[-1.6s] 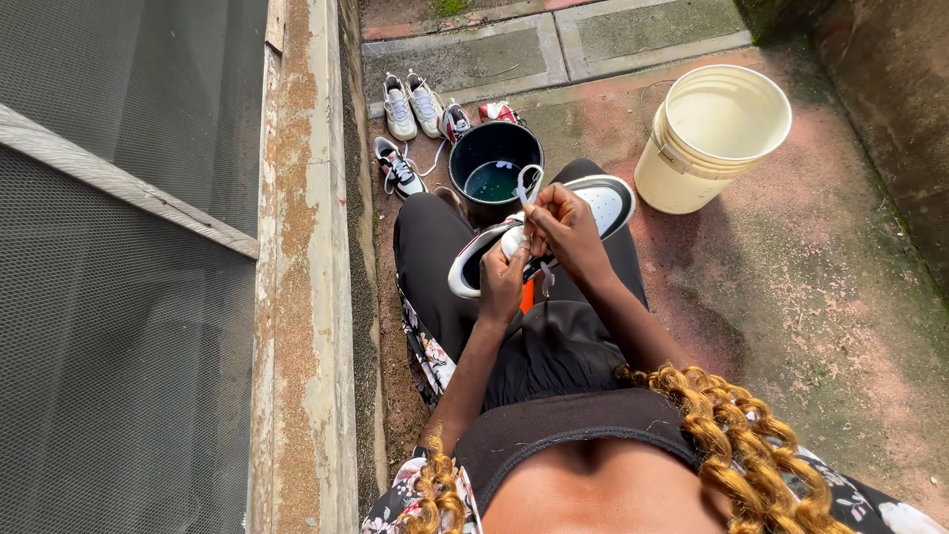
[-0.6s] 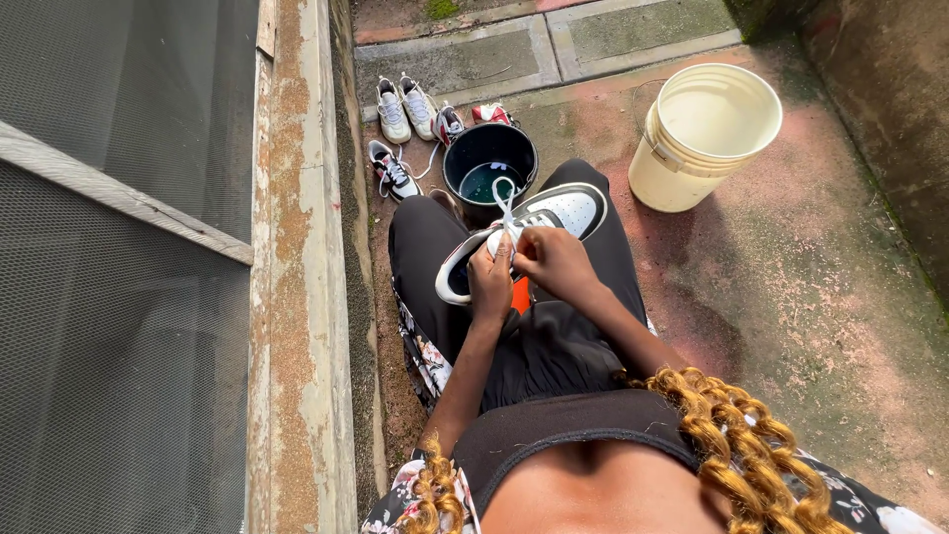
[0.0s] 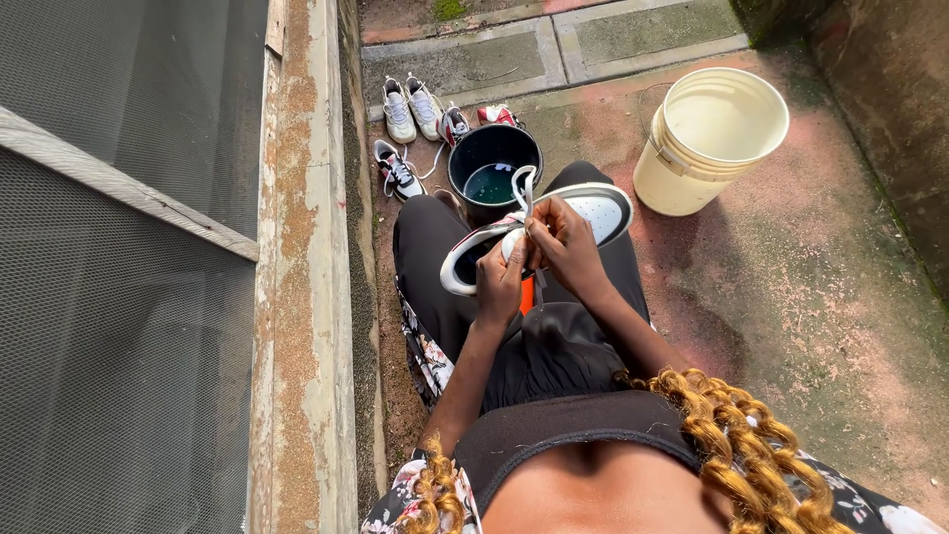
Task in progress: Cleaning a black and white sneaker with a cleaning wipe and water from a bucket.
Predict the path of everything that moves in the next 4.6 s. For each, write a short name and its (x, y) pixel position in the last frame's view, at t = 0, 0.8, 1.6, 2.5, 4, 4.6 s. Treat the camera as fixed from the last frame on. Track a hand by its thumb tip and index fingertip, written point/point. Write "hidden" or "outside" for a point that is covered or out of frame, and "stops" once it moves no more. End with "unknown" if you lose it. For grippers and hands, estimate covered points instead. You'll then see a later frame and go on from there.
right hand: (529, 222)/(534, 229) (524, 228)/(530, 226) (518, 234)/(532, 235) (519, 244)/(535, 241) (542, 190)/(548, 197) (527, 226)/(541, 234)

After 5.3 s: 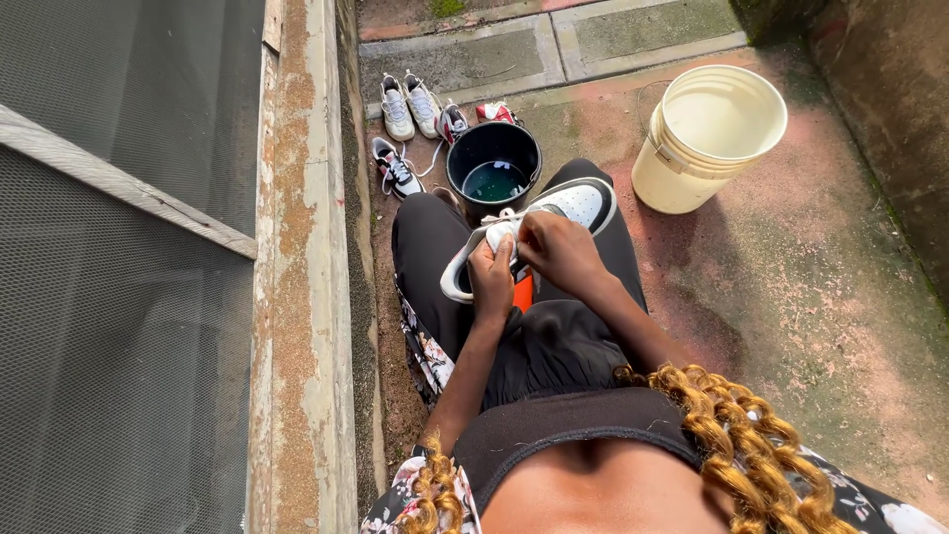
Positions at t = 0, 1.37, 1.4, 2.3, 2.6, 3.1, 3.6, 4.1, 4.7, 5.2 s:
black and white sneaker: (528, 237) (526, 238) (526, 238) (527, 239) (527, 238) (523, 235) (538, 256) (528, 235) (518, 185) (496, 192)
left hand: (507, 236)/(519, 237) (507, 236)/(520, 238) (507, 236)/(520, 237) (505, 235)/(512, 236) (508, 233)/(513, 229) (490, 232)/(500, 230) (523, 239)/(526, 237) (504, 238)/(518, 232) (459, 235)/(482, 210) (481, 240)/(492, 219)
right hand: (523, 244)/(535, 240) (527, 249)/(541, 245) (527, 249)/(539, 245) (520, 237)/(527, 237) (518, 228)/(531, 224) (514, 244)/(512, 234) (578, 148)/(595, 153) (528, 212)/(530, 195) (517, 234)/(515, 201) (517, 248)/(514, 224)

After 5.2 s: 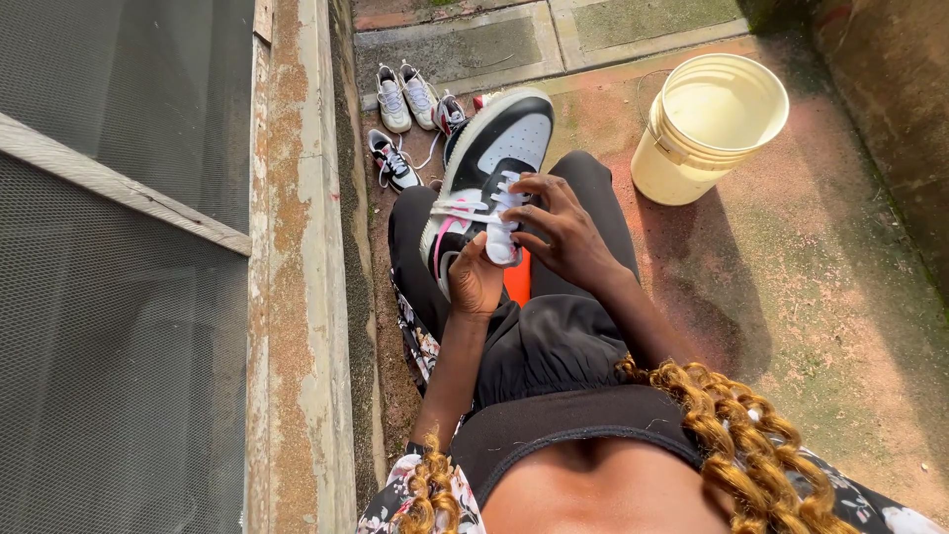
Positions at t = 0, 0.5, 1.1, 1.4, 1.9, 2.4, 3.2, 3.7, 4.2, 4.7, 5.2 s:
black and white sneaker: (489, 185) (499, 189) (511, 200) (509, 196) (506, 201) (505, 205) (499, 196) (497, 206) (498, 210) (502, 198) (502, 208)
left hand: (476, 234)/(486, 213) (473, 238)/(491, 227) (510, 254)/(502, 222) (496, 246)/(488, 222) (508, 248)/(501, 230) (512, 248)/(504, 231) (489, 244)/(480, 222) (502, 245)/(499, 230) (503, 247)/(500, 225) (485, 240)/(477, 219) (496, 242)/(489, 223)
right hand: (512, 242)/(508, 218) (529, 219)/(528, 210) (529, 240)/(540, 233) (531, 249)/(540, 241) (522, 243)/(535, 232) (527, 237)/(533, 230) (521, 260)/(520, 253) (518, 247)/(531, 236) (525, 242)/(530, 237) (525, 267)/(514, 263) (513, 247)/(531, 240)

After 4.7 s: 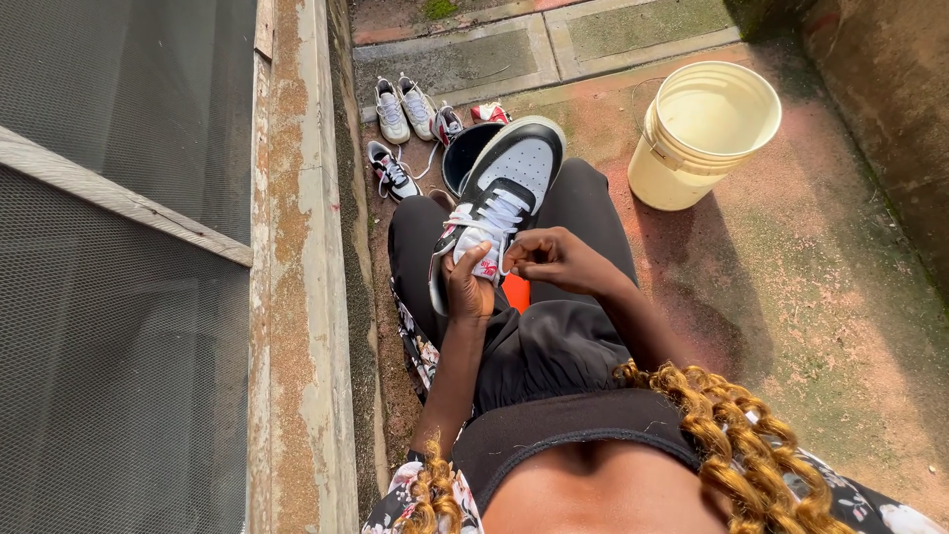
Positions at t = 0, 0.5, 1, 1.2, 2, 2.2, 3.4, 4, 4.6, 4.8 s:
left hand: (481, 247)/(473, 227) (492, 249)/(485, 231) (496, 250)/(496, 231) (486, 247)/(478, 230) (508, 255)/(504, 244) (509, 256)/(506, 245) (488, 240)/(488, 228) (515, 251)/(509, 240) (502, 246)/(491, 236) (498, 246)/(494, 233)
right hand: (521, 273)/(510, 270) (509, 254)/(527, 246) (528, 251)/(525, 242) (532, 263)/(520, 260) (519, 253)/(533, 246) (522, 252)/(529, 244) (508, 252)/(529, 242) (526, 251)/(531, 243) (527, 288)/(527, 281) (515, 252)/(526, 242)

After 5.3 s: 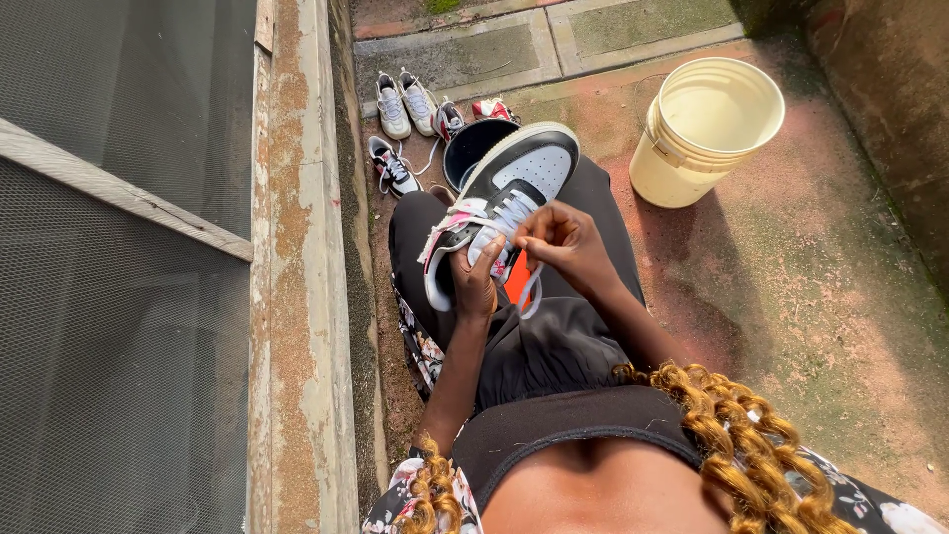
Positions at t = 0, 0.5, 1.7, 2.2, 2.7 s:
right hand: (522, 240)/(539, 241) (520, 242)/(536, 233) (515, 250)/(530, 247) (521, 271)/(532, 263) (521, 242)/(526, 237)

